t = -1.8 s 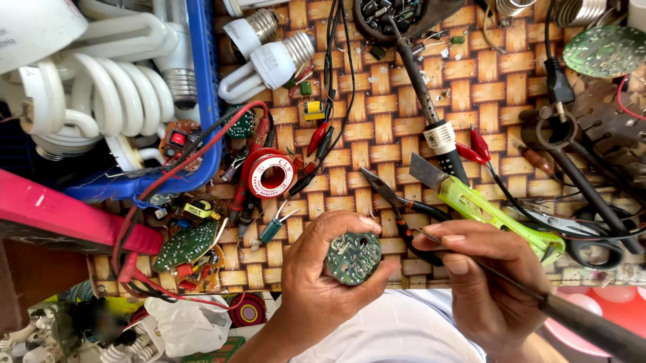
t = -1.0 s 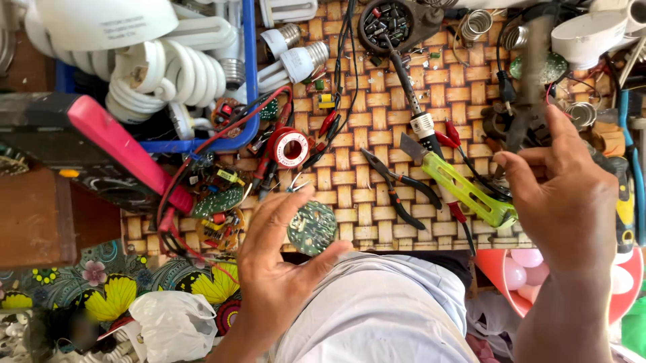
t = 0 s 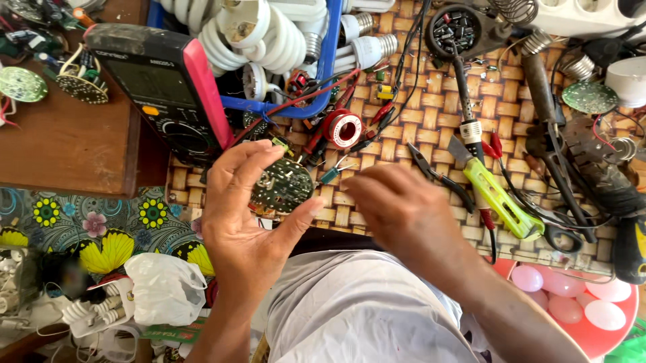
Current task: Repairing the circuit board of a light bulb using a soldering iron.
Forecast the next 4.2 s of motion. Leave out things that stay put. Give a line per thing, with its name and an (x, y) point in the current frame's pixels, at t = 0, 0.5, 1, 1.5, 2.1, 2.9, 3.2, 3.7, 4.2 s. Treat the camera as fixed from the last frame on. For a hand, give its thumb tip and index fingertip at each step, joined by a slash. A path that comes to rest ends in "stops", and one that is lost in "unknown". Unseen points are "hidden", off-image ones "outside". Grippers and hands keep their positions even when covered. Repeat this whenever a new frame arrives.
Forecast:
round green circuit board with holes: (282, 187) (255, 197) (294, 193) (321, 184) (311, 177) (315, 176) (316, 175) (322, 177) (324, 174)
red and white solder spool: (343, 129) (343, 129) (362, 134) (365, 140) (361, 143) (354, 167) (355, 169) (380, 176) (381, 175)
black multimeter probe: (320, 149) (320, 149) (347, 144) (352, 143) (339, 136) (347, 142) (353, 143) (357, 134) (356, 132)
left hand: (317, 196)/(280, 152) (285, 202)/(246, 168) (304, 203)/(291, 166) (337, 192)/(317, 163) (328, 183)/(312, 154) (329, 179)/(312, 152) (332, 178)/(313, 151) (337, 182)/(320, 153) (338, 178)/(321, 150)
right hand: (348, 198)/(342, 184) (296, 198)/(302, 197) (353, 195)/(353, 191) (350, 196)/(356, 189) (351, 193)/(347, 186) (349, 193)/(348, 196) (350, 194)/(355, 198) (350, 194)/(356, 184) (351, 189)/(354, 181)

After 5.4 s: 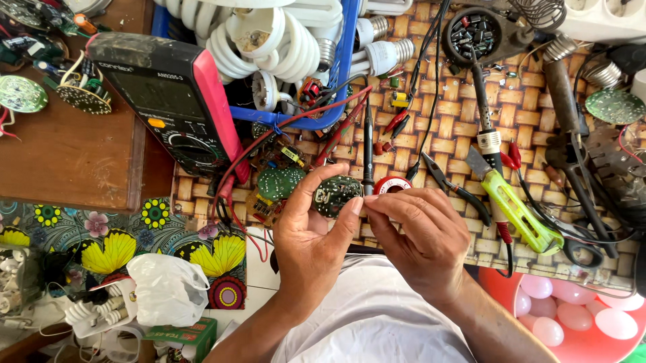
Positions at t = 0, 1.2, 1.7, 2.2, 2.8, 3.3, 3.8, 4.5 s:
round green circuit board with holes: (337, 196) (333, 197) (329, 203) (328, 213) (326, 218) (346, 212) (353, 214) (361, 208)
black multimeter probe: (368, 149) (362, 151) (362, 152) (366, 142) (349, 131) stops
left hand: (355, 201)/(341, 171) (348, 201)/(338, 171) (342, 206)/(333, 181) (340, 218)/(335, 194) (339, 221)/(335, 194) (361, 213)/(353, 190) (370, 216)/(359, 192) (374, 208)/(371, 187)
right hand: (368, 205)/(371, 203) (362, 207)/(364, 208) (384, 160)/(394, 143) (355, 143)/(361, 111) (366, 170)/(364, 164) (367, 232)/(379, 225) (376, 200)/(376, 198) (456, 197)/(451, 196)

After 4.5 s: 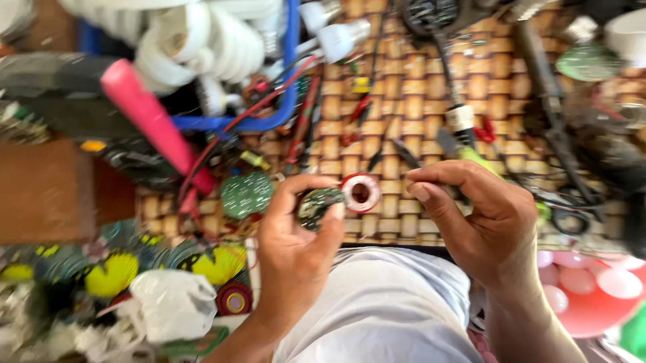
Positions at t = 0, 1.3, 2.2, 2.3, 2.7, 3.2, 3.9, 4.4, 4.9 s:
round green circuit board with holes: (321, 208) (354, 189) (333, 185) (332, 185) (330, 187) stops
soldering iron with white collar: (460, 118) (460, 117) (473, 212) (473, 211) (470, 211) (468, 212) (467, 213) (463, 213) (456, 215)
left hand: (335, 206)/(329, 184) (370, 192)/(361, 165) (348, 185)/(341, 160) (346, 185)/(339, 160) (344, 187)/(338, 162) (344, 189)/(338, 163) (344, 188)/(340, 163) (343, 188)/(337, 161) (342, 190)/(333, 163)
right hand: (419, 183)/(415, 183) (441, 155)/(479, 131) (459, 223)/(491, 207) (460, 222)/(491, 206) (455, 223)/(486, 204) (453, 221)/(482, 206) (453, 223)/(482, 205) (448, 224)/(481, 209) (442, 226)/(476, 212)

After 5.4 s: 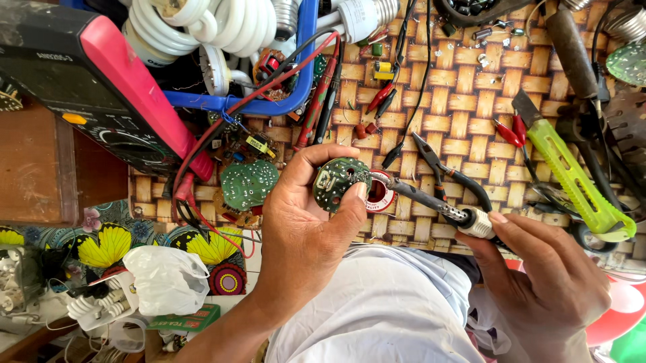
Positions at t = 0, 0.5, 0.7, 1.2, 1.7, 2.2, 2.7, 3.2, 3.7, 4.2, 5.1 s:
right hand: (463, 233)/(498, 225) (465, 235)/(499, 229) (466, 236)/(500, 231) (469, 235)/(501, 232) (468, 236)/(500, 232) (468, 236)/(501, 237) (476, 239)/(505, 245) (479, 239)/(499, 240) (477, 243)/(496, 243) stops

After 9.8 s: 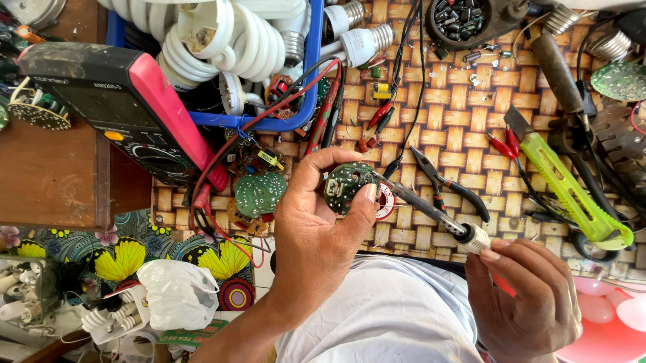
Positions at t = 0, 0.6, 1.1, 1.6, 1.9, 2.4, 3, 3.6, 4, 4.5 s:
round green circuit board with holes: (351, 189) (353, 190) (360, 193) (369, 213) (370, 216) (369, 216) (372, 215) (374, 213) stops
soldering iron with white collar: (472, 238) (471, 239) (476, 241) (483, 257) stops
left hand: (371, 190)/(358, 160) (372, 192)/(360, 161) (379, 194)/(366, 162) (387, 217)/(377, 183) (390, 219)/(383, 187) (385, 221)/(379, 185) (389, 222)/(385, 186) (394, 222)/(386, 182) (394, 222)/(383, 181) (392, 223)/(379, 182)
right hand: (474, 250)/(492, 258) (476, 247)/(485, 247) (479, 250)/(492, 251) (485, 265)/(495, 270) (482, 270)/(499, 278) (482, 270)/(499, 280) (485, 269)/(499, 280) (486, 268)/(499, 279) (483, 268)/(497, 277) (483, 269)/(496, 275)

